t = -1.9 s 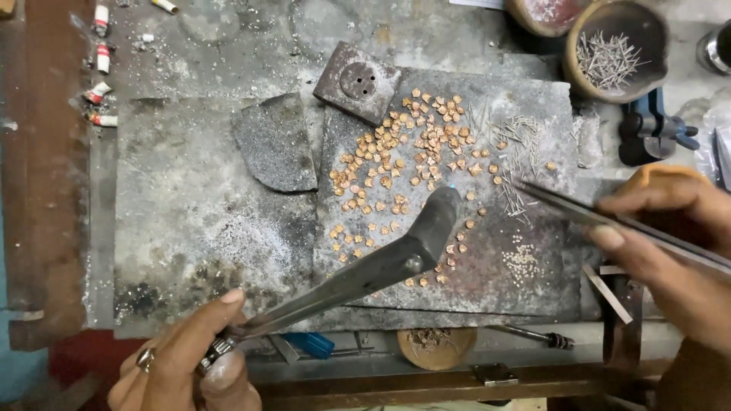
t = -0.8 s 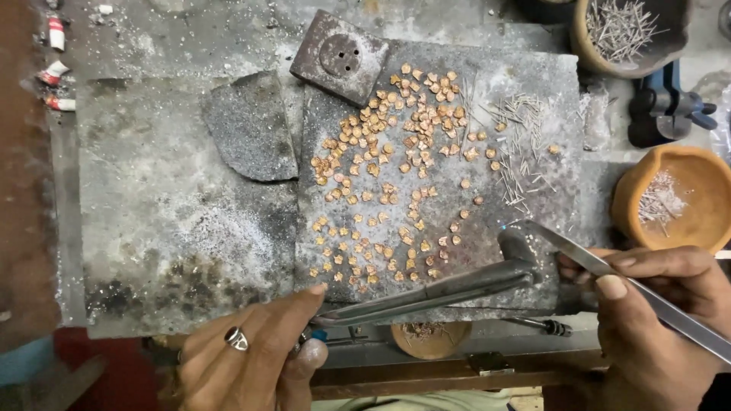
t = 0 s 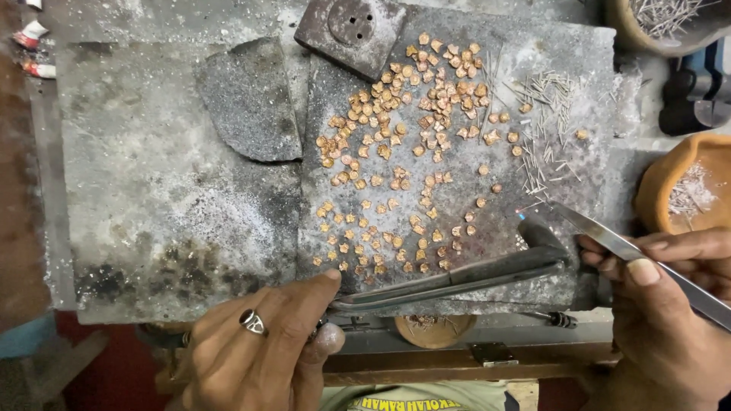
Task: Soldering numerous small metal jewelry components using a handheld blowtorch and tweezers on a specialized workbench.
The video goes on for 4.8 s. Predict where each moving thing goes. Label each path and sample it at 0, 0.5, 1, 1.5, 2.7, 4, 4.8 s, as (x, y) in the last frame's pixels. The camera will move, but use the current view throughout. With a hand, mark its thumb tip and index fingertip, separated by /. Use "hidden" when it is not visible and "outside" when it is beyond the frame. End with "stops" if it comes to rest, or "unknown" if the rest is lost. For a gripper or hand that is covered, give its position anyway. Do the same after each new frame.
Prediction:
metal blowtorch: (448, 284) (445, 287) (417, 298) (381, 310) (391, 308) (379, 294) (293, 231)
steel tweezers: (645, 265) (645, 267) (642, 283) (620, 289) (603, 287) (613, 287) (701, 253)
left hand: (329, 333)/(335, 277) (329, 331)/(336, 278) (275, 341)/(291, 290) (242, 343)/(258, 298) (259, 343)/(273, 294) (220, 336)/(247, 290) (149, 353)/(157, 269)
right hand: (641, 265)/(653, 252) (639, 268)/(637, 259) (634, 280)/(653, 273) (593, 277)/(626, 285) (574, 280)/(603, 283) (573, 279)/(602, 270) (631, 253)/(647, 214)

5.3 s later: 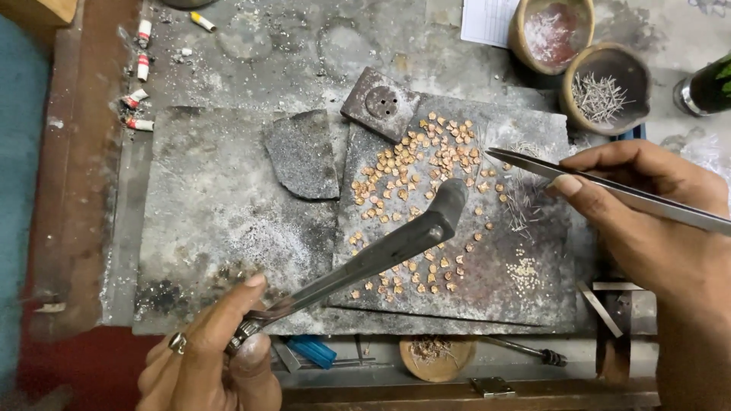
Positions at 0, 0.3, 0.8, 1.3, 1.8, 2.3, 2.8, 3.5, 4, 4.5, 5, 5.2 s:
metal blowtorch: (356, 267) (359, 271) (393, 299) (398, 291) (412, 294) (414, 312) (395, 330) (397, 330) (397, 324) stops
steel tweezers: (611, 190) (623, 192) (601, 358) (562, 353) (578, 356) (609, 357) (579, 352) (561, 342) stops
left hand: (248, 338)/(247, 279) (259, 330)/(256, 278) (280, 337)/(294, 290) (298, 333)/(298, 286) (295, 330)/(300, 287) (294, 340)/(307, 301) (288, 364)/(298, 314) (295, 351)/(303, 312) (297, 351)/(306, 312) (298, 356)/(308, 314) (298, 355)/(308, 313) (291, 347)/(302, 311)
right hand: (558, 181)/(569, 162) (581, 184)/(588, 171) (570, 355)/(580, 340) (540, 340)/(562, 342) (561, 354)/(573, 346) (571, 353)/(577, 344) (561, 354)/(578, 349) (546, 342)/(563, 336) stops

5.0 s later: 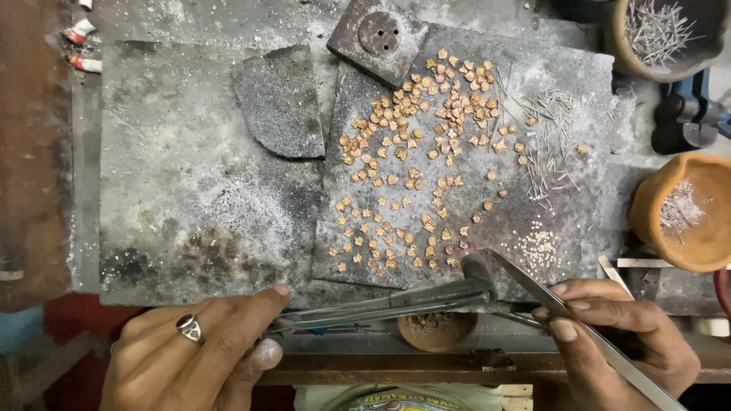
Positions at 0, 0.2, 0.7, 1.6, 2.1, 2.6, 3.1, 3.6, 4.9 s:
metal blowtorch: (388, 306) (384, 306) (385, 314) (391, 303) (392, 302) (370, 287) (346, 287) (360, 290) (364, 269)
steel tweezers: (577, 324) (579, 324) (570, 329) (561, 325) (561, 326) (561, 325) (592, 343) (606, 355) (661, 180)
left hand: (266, 342)/(282, 291) (257, 334)/(275, 290) (257, 337)/(272, 291) (272, 339)/(286, 286) (276, 340)/(287, 287) (212, 315)/(248, 277) (196, 329)/(208, 270) (197, 342)/(218, 279) (213, 341)/(229, 276)
right hand: (557, 321)/(576, 317) (560, 320)/(579, 316) (557, 330)/(577, 328) (544, 322)/(571, 329) (546, 329)/(571, 329) (543, 327)/(569, 324) (571, 343)/(592, 336) (586, 363)/(600, 347) (596, 172)/(623, 142)

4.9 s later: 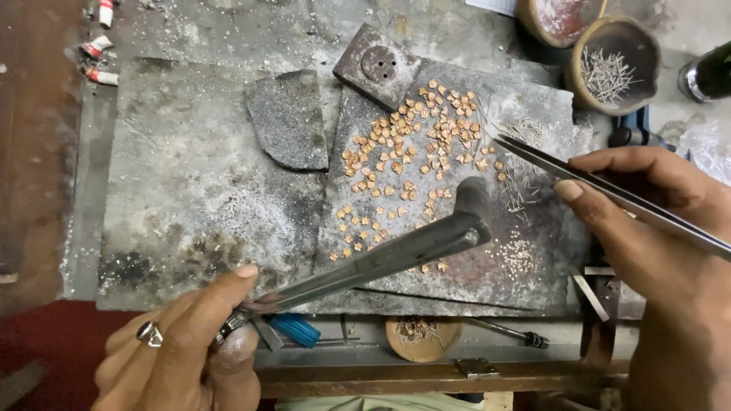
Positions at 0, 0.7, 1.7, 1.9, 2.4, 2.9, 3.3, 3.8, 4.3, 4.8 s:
metal blowtorch: (368, 266) (424, 296) (429, 296) (429, 295) (428, 293) (428, 291) (382, 285) (386, 292) stops
steel tweezers: (614, 194) (614, 339) (596, 318) (595, 317) (594, 317) (594, 316) (577, 324) (552, 319) (547, 318) (544, 317)
left hand: (231, 328)/(242, 272) (305, 332)/(313, 283) (323, 329)/(329, 284) (324, 327)/(329, 283) (324, 323)/(329, 281) (326, 326)/(331, 281) (254, 321)/(268, 279) (268, 325)/(282, 289) (272, 326)/(286, 284) (273, 322)/(286, 285)
right hand: (562, 187)/(583, 162) (569, 326)/(590, 318) (570, 297)/(588, 302) (569, 298)/(587, 303) (568, 300)/(587, 302) (567, 297)/(589, 303) (560, 312)/(586, 322) (536, 307)/(561, 319) (529, 308)/(555, 318) (525, 308)/(553, 317)

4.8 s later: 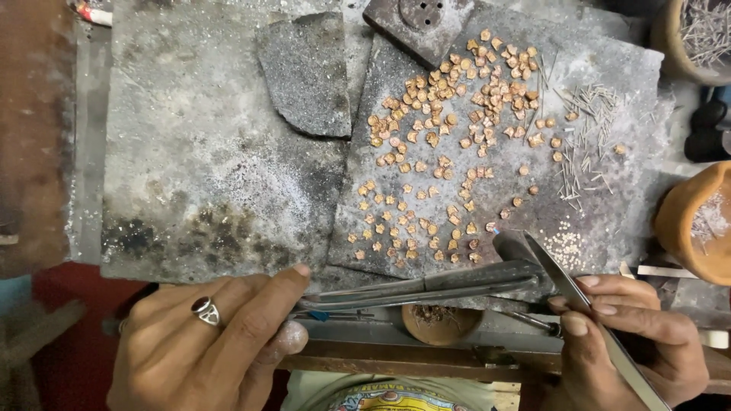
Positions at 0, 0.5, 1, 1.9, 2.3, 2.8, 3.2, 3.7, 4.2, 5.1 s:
metal blowtorch: (423, 289) (425, 287) (427, 284) (397, 263) (376, 251) (431, 130) (393, 195) (412, 199) (438, 230) (502, 282)
steel tweezers: (594, 321) (594, 321) (595, 322) (620, 339) (599, 401) (723, 335) (726, 213) (705, 218) (729, 277) (668, 329)
left hand: (286, 313)/(302, 271) (293, 320)/(306, 270) (298, 315)/(310, 267) (227, 315)/(214, 255) (239, 348)/(213, 273) (229, 271)/(205, 174) (211, 269)/(201, 206) (231, 269)/(222, 209) (257, 290)/(252, 222) (359, 310)/(354, 242)
right hand: (571, 308)/(604, 322) (571, 307)/(601, 321) (574, 304)/(604, 320) (593, 330)/(622, 338) outside/(605, 401) (665, 315)/(714, 301) (659, 193)/(698, 171) (625, 173)/(660, 155) (687, 278)/(679, 264) (644, 305)/(659, 310)

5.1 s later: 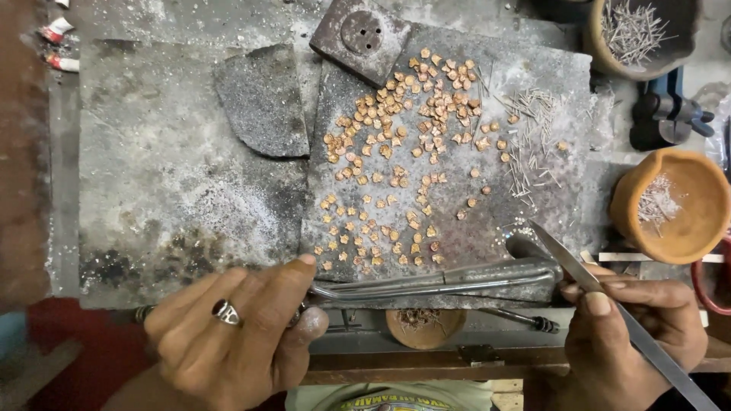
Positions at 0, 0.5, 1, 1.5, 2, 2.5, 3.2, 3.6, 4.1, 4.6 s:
metal blowtorch: (440, 281) (436, 275) (435, 274) (383, 267) (361, 328) (365, 312) (368, 308) (368, 311) (311, 246) (292, 231)
steel tweezers: (619, 313) (611, 310) (610, 311) (580, 323) (547, 330) (541, 326) (540, 328) (541, 328) (543, 330) (583, 355)
left hand: (308, 318)/(306, 256) (311, 313)/(311, 250) (312, 311)/(311, 249) (196, 297)/(217, 251) (192, 332)/(209, 282) (209, 310)/(231, 274) (224, 326)/(238, 274) (224, 329)/(239, 275) (115, 317)/(128, 256) (72, 328)/(88, 258)
right hand: (595, 292)/(611, 296) (589, 290)/(607, 296) (589, 290)/(609, 296) (576, 317)/(603, 325) (541, 333)/(564, 336) (537, 324)/(556, 332) (532, 321)/(553, 333) (533, 322)/(554, 331) (530, 327)/(550, 329) (572, 375)/(588, 359)

